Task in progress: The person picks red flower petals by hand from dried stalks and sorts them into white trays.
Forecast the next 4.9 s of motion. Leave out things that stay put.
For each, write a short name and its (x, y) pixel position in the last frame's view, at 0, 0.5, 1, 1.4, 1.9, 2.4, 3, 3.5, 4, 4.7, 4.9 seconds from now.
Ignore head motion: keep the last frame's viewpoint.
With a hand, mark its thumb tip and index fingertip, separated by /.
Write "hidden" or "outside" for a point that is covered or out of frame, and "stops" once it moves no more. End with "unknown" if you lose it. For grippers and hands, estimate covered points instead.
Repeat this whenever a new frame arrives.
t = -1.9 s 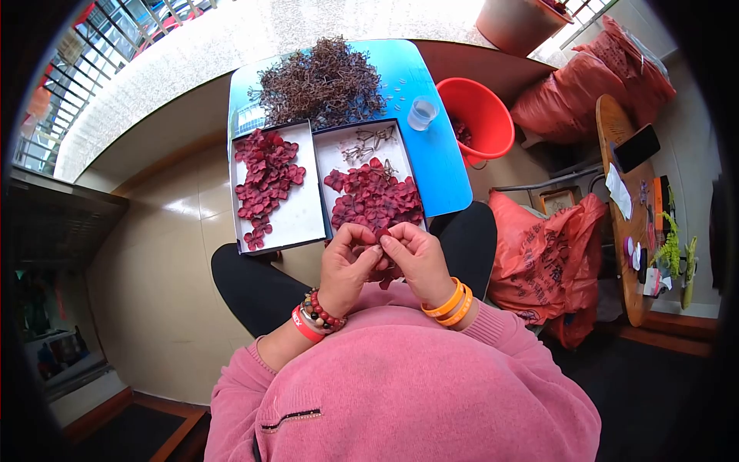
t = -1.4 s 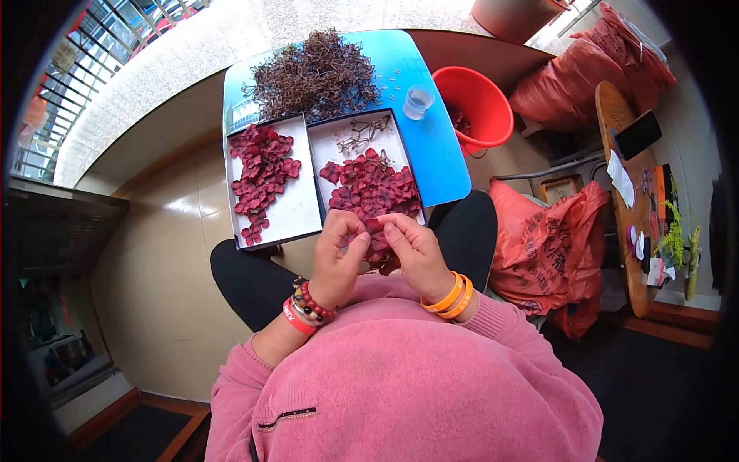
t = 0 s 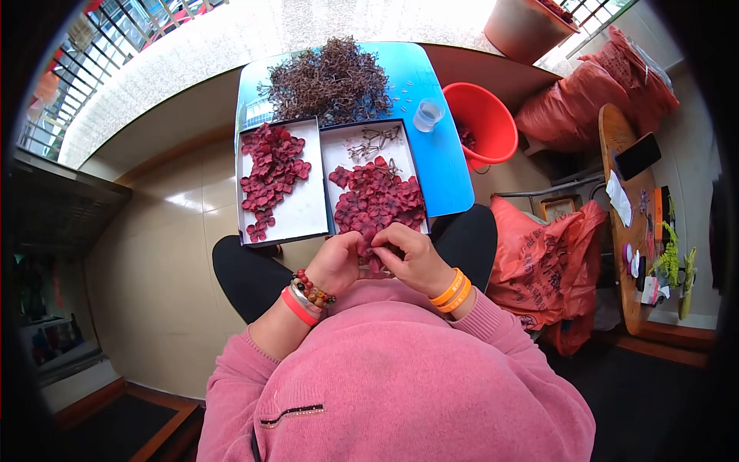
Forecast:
sprig of dark red flowers: (371, 254) (390, 255) (392, 249) (416, 247) (405, 245) (384, 239) (380, 255) (387, 243) (387, 242) (395, 245) (400, 244)
single red fabric flower: hidden hidden hidden hidden (382, 197) (373, 216) (371, 214) (384, 223) (386, 219) hidden hidden
left hand: (361, 233)/(370, 242) (377, 245)/(376, 238) (378, 243)/(382, 240) (398, 217)/(400, 209) (382, 193)/(380, 193) (365, 215)/(366, 214) (369, 212)/(370, 211) (381, 227)/(381, 226) (382, 226)/(384, 227) (381, 231)/(389, 229) (385, 237)/(392, 232)
right hand: (381, 249)/(379, 242) (387, 239)/(385, 239) (392, 244)/(392, 247) (421, 241)/(421, 244) (409, 238)/(411, 238) (392, 231)/(391, 231) (387, 248)/(387, 242) (397, 233)/(399, 232) (398, 233)/(400, 231) (398, 235)/(399, 231) (402, 234)/(405, 230)

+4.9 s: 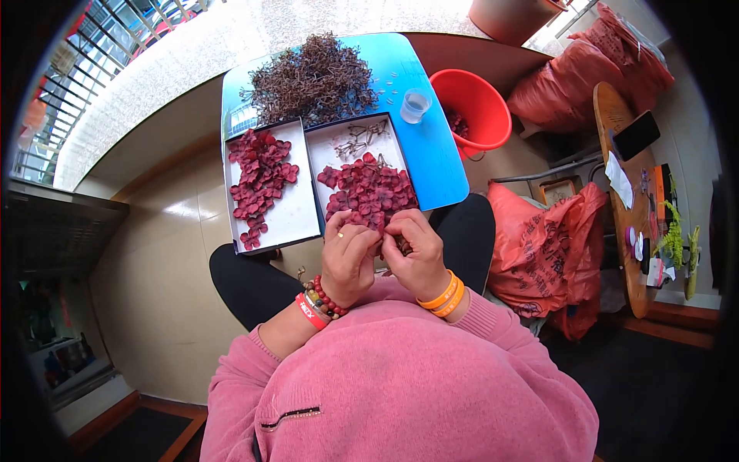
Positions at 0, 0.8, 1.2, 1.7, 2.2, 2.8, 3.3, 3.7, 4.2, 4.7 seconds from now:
sprig of dark red flowers: (388, 246) (382, 253) (388, 254) (387, 258) (385, 259) (369, 270) (363, 258) (367, 273) (375, 247) (389, 245)
left hand: (372, 240)/(378, 235) (365, 240)/(368, 228) (365, 233)/(369, 229) (359, 248)/(356, 243) (370, 250)/(373, 240) (362, 245)/(369, 235) (356, 237)/(365, 229) (359, 250)/(361, 246) (363, 243)/(369, 246) (367, 224)/(369, 222)
right hand: (390, 236)/(392, 232) (379, 230)/(380, 229) (385, 228)/(382, 227) (385, 231)/(386, 227) (380, 231)/(380, 231) (380, 255)/(380, 253) (381, 249)/(378, 244) (368, 252)/(368, 252) (379, 251)/(382, 248) (386, 229)/(391, 233)

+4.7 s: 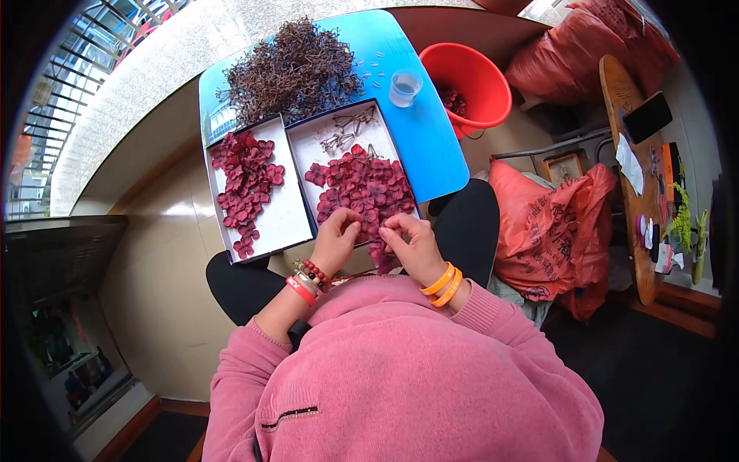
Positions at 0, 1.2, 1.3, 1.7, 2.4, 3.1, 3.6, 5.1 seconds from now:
sprig of dark red flowers: (382, 252) (384, 274) (382, 274) (377, 280) (388, 280) (372, 276) (382, 281) (373, 299)
single red fabric flower: hidden (350, 230) (343, 230) (349, 236) (346, 235) (358, 237) (358, 241) (376, 267)
left hand: (359, 225)/(361, 222) (335, 233)/(340, 226) (332, 230)/(337, 224) (342, 236)/(343, 241) (341, 235)/(342, 239) (354, 242)/(355, 243) (352, 246)/(355, 253) (362, 283)/(360, 285)
right hand: (378, 235)/(384, 238) (363, 242)/(366, 243) (364, 244)/(367, 244) (364, 251)/(365, 248) (369, 252)/(371, 247) (364, 258)/(367, 253) (367, 259)/(371, 257) (376, 279)/(374, 269)

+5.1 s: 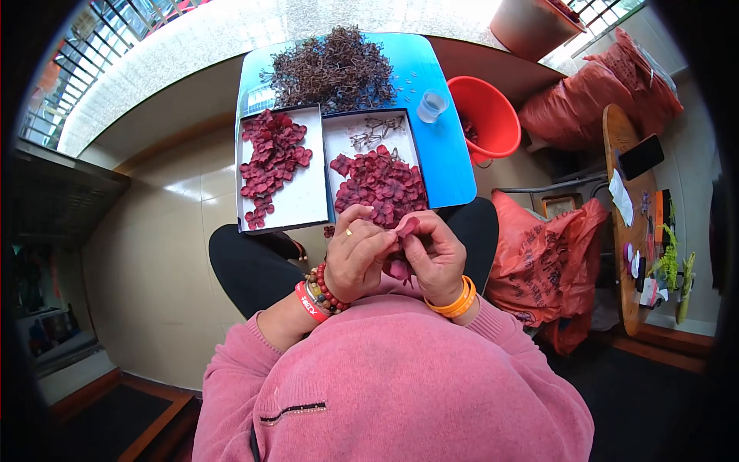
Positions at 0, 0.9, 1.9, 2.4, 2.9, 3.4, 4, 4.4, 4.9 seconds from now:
sprig of dark red flowers: (400, 256) (399, 259) (393, 261) (390, 259) (404, 245) (397, 245) (393, 243) (378, 253) (394, 252)
single red fabric flower: hidden hidden hidden hidden hidden hidden hidden (364, 193) (384, 211)
left hand: (391, 241)/(394, 236) (394, 247)/(400, 238) (373, 234)/(377, 227) (374, 245)/(371, 242) (365, 207)/(368, 200) (360, 192)/(359, 189) (359, 214)/(377, 193) (360, 206)/(363, 198) (379, 222)/(378, 217)
right hand: (403, 240)/(405, 230) (400, 235)/(398, 229) (387, 235)/(387, 232) (385, 249)/(385, 246) (409, 239)/(410, 240) (399, 235)/(400, 235) (389, 228)/(390, 226) (381, 248)/(382, 244) (392, 227)/(394, 225)

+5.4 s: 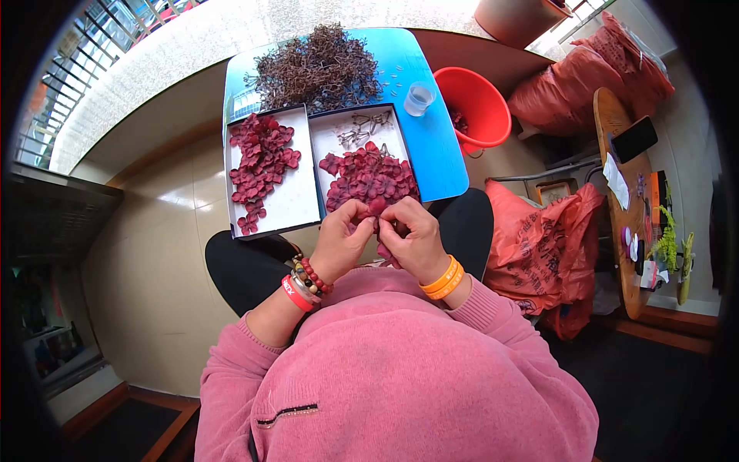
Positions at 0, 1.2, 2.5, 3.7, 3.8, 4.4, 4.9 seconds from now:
sprig of dark red flowers: (386, 247) (381, 238) (372, 238) (387, 257) (388, 256) (389, 250) (385, 258)
left hand: (373, 219)/(372, 215) (370, 228)/(374, 223) (371, 239)/(369, 226) (377, 254)/(381, 245) (378, 255)/(381, 245) (382, 252)/(388, 245) (371, 237)/(370, 233)
right hand: (386, 223)/(388, 220) (388, 226)/(386, 219) (382, 231)/(380, 220) (388, 241)/(390, 232) (388, 241)/(390, 232) (394, 240)/(395, 232) (385, 230)/(382, 227)

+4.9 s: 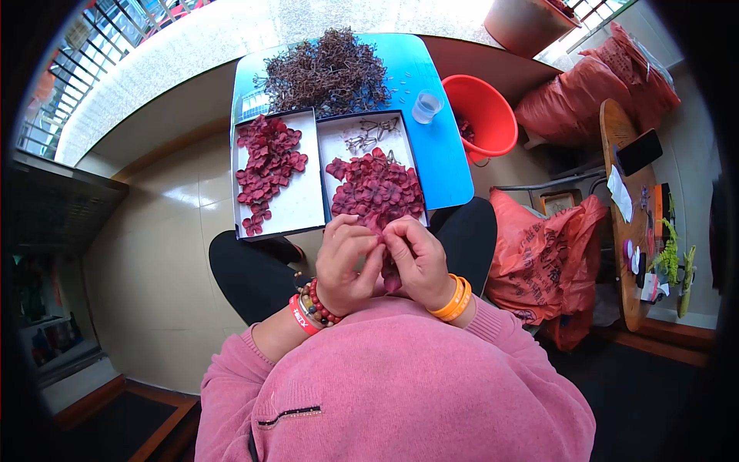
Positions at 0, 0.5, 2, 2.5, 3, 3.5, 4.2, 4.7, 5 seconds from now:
sprig of dark red flowers: (389, 266) (375, 259) (388, 258) (413, 248) (408, 256) (393, 263) (389, 270) (386, 267) (382, 265)
single red fabric flower: hidden hidden hidden hidden hidden (362, 214) (369, 226) (378, 227) (380, 225)
left hand: (376, 244)/(375, 241) (357, 225)/(359, 225) (376, 247)/(375, 243) (370, 210)/(369, 206) (365, 202)/(377, 195) (360, 223)/(362, 216) (361, 236)/(360, 236) (369, 240)/(368, 237) (371, 241)/(372, 237)
right hand: (390, 238)/(387, 235) (385, 246)/(382, 222) (387, 243)/(389, 242) (419, 230)/(421, 230) (399, 236)/(399, 238) (389, 246)/(391, 243) (386, 258)/(386, 254) (388, 246)/(393, 243) (390, 243)/(398, 239)

